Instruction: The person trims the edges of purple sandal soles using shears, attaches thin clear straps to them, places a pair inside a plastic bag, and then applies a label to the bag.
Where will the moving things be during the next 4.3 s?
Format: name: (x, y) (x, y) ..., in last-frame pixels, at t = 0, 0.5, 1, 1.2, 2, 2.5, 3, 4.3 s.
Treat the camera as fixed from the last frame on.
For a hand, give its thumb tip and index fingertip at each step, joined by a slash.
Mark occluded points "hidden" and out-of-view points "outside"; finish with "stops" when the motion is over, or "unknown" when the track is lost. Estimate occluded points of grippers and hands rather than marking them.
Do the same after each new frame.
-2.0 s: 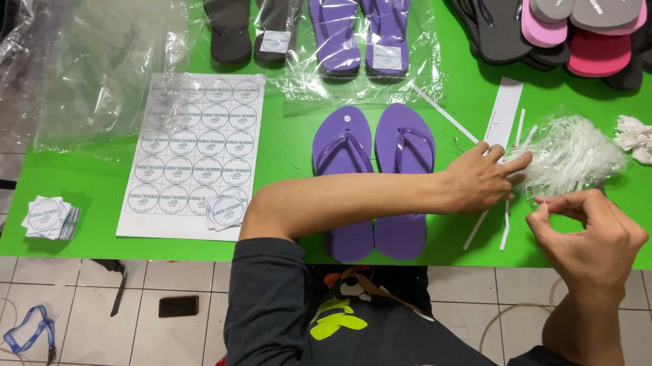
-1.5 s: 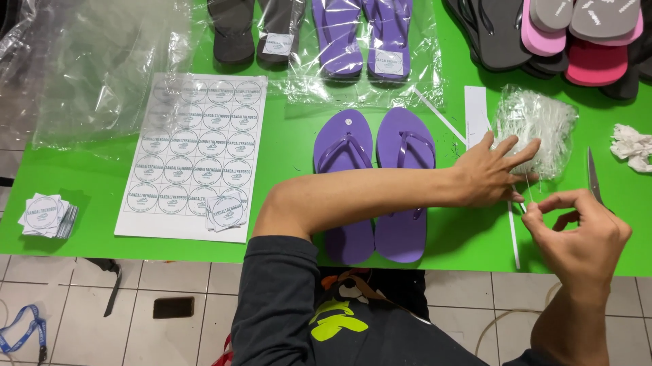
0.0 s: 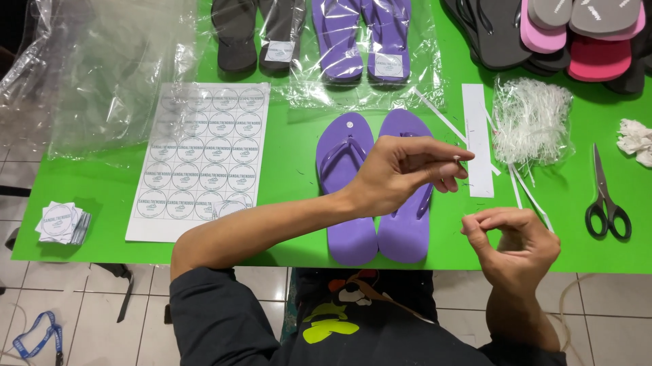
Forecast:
black-handled scissors: (603, 197) (603, 197) (603, 195) (603, 196) (605, 207) (547, 194) (461, 208) (459, 194)
thin clear plastic tag fastener: (459, 166) (421, 155) (414, 155) (412, 156) (402, 157) (402, 168) (398, 169) (408, 183)
left hand: (455, 174)/(471, 158) (418, 162)/(431, 151) (410, 168)/(416, 160) (405, 165)/(410, 160) (398, 162)/(401, 154) (400, 168)/(402, 164) (394, 172)/(397, 166) (404, 180)/(408, 182)
right hand: (463, 220)/(481, 224) (591, 206)/(606, 203) (587, 208)/(612, 199) (603, 208)/(628, 199) (604, 226)/(620, 211) (527, 215)/(544, 186) (447, 231)/(467, 198) (458, 212)/(478, 184)

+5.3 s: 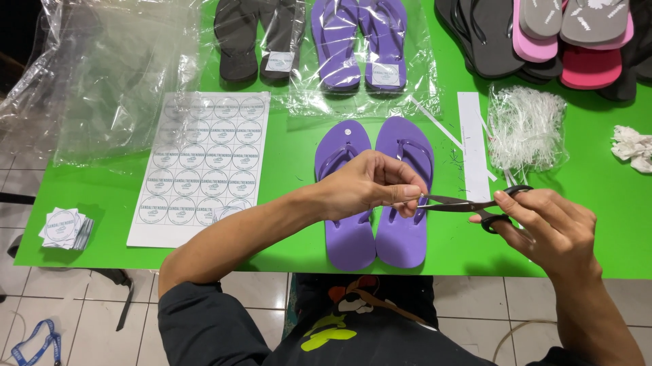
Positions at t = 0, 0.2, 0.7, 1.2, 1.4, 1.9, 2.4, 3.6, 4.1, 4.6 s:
black-handled scissors: (474, 206) (476, 205) (480, 206) (481, 206) (483, 206) (493, 205) (473, 209) (480, 213) stops
thin clear plastic tag fastener: (420, 196) (417, 202) (412, 207) (410, 206) (410, 206) (411, 204) (419, 200) (418, 199) (393, 204) (401, 203)
right hand: (487, 214)/(498, 196) (491, 208)/(500, 197) (501, 201)/(503, 200) (504, 206)/(504, 201) (512, 199)/(505, 200) (491, 211)/(516, 195) (475, 217)/(494, 201) (476, 219)/(498, 202) (486, 215)/(500, 206) (514, 205)/(502, 204)

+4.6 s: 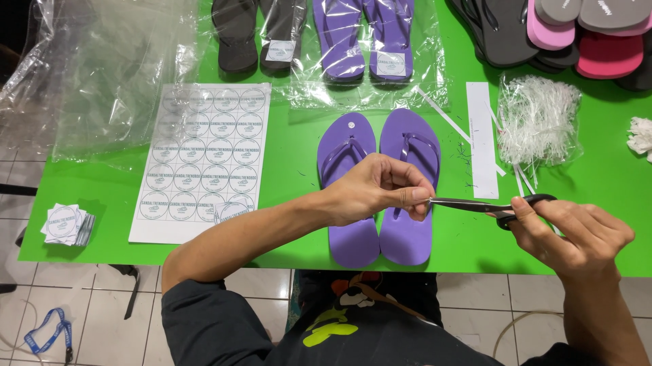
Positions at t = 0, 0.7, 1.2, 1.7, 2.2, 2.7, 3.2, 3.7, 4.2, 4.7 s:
black-handled scissors: (489, 208) (502, 206) (492, 211) (485, 212) (482, 211) (486, 214) (485, 214) (480, 217) (473, 215) (476, 210)
thin clear plastic tag fastener: (407, 204) (419, 205) (414, 233) (425, 217) (431, 195) (431, 191) (429, 187) (429, 192) (426, 186) (422, 186)
left hand: (427, 196)/(430, 203) (424, 193)/(427, 192) (423, 202)/(435, 192) (427, 200)/(432, 190) (426, 193)/(432, 183) (426, 195)/(431, 168) (426, 190)/(431, 170) (427, 197)/(431, 151) (425, 189)/(421, 142) (426, 190)/(416, 143)
right hand: (524, 204)/(512, 204) (491, 212)/(522, 200) (479, 217)/(511, 202) (474, 218)/(500, 203) (475, 217)/(499, 202) (476, 220)/(504, 206) (471, 222)/(501, 207) (471, 226)/(501, 210) (466, 233)/(495, 213) (467, 221)/(497, 210)

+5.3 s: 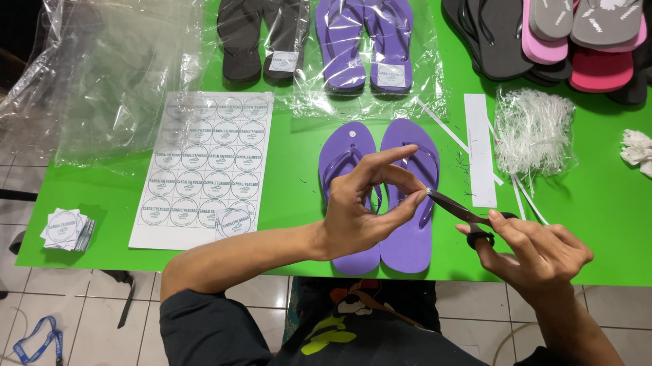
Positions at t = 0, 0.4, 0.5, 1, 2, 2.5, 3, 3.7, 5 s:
black-handled scissors: (473, 218) (473, 216) (473, 215) (483, 213) (471, 214) (506, 200) (493, 191) (499, 193) (499, 193)
thin clear plastic tag fastener: (423, 192) (423, 190) (422, 188) (421, 187) (417, 193) (395, 157) (321, 183) (379, 187) (383, 170)
left hand: (425, 195)/(411, 148) (424, 195)/(410, 145) (424, 193)/(410, 145) (422, 190)/(416, 148) (419, 184)/(427, 179) (390, 159)/(391, 153) (311, 182)/(311, 178) (353, 178)/(356, 174) (379, 168)/(376, 144)
right hand: (470, 224)/(493, 216) (467, 219)/(492, 213) (467, 219)/(491, 213) (473, 220)/(503, 214) (466, 229)/(493, 212) (502, 230)/(524, 197) (490, 216)/(496, 192) (400, 190)/(405, 182) (387, 170)/(386, 170)

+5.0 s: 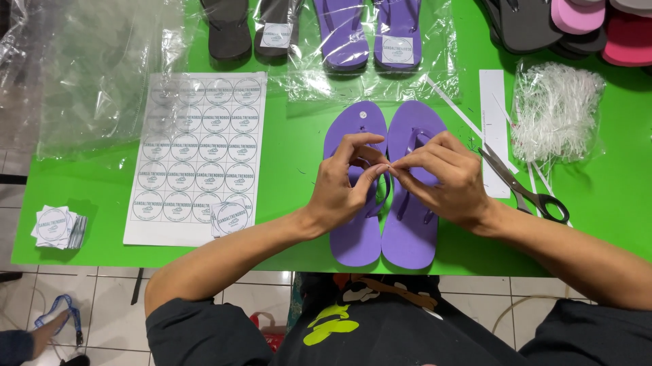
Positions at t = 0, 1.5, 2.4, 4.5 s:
black-handled scissors: (517, 187) (517, 187) (506, 178) hidden
thin clear plastic tag fastener: (390, 167) (391, 179) (399, 181) (399, 181)
clear plastic bag: (107, 79) (107, 79) (107, 79) (296, 81)
left hand: (385, 163)/(382, 136) (387, 180)/(380, 154) (348, 229)/(354, 187) (168, 3)/(171, 10)
right hand: (394, 165)/(393, 165) (391, 177)/(395, 170) (500, 194)/(511, 167) (554, 181)/(597, 148)

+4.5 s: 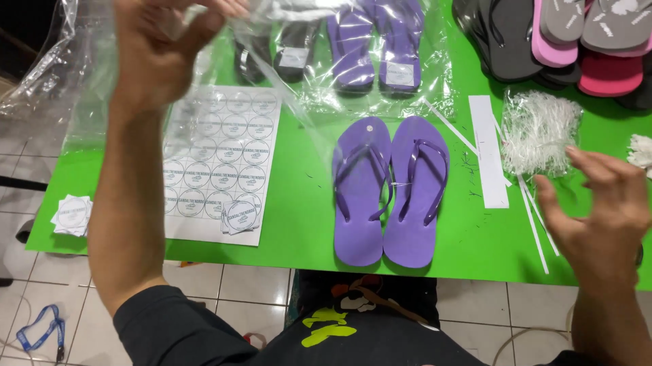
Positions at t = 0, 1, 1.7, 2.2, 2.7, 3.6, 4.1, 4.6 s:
pair of purple flip-flops: (388, 192) (388, 192) (388, 192) (390, 191) (437, 265) (427, 170) (415, 134) (396, 89)
clear plastic bag: (321, 76) (387, 113) (393, 102) (409, 89) (384, 94) (389, 84) (398, 86) (405, 88)
left hand: (229, 9)/(230, 15) (375, 195)/(379, 168) (346, 116)/(362, 118) (339, 96)/(382, 61) (337, 132)/(380, 96) (333, 135)/(375, 97) (342, 140)/(394, 127) (377, 189)/(382, 160)
right hand: (538, 182)/(572, 150) (443, 191)/(443, 198) (418, 243)/(417, 245) (390, 203)/(394, 189) (455, 275)/(446, 263) (435, 170)/(427, 162) (422, 135)/(416, 128) (402, 87)/(395, 87)

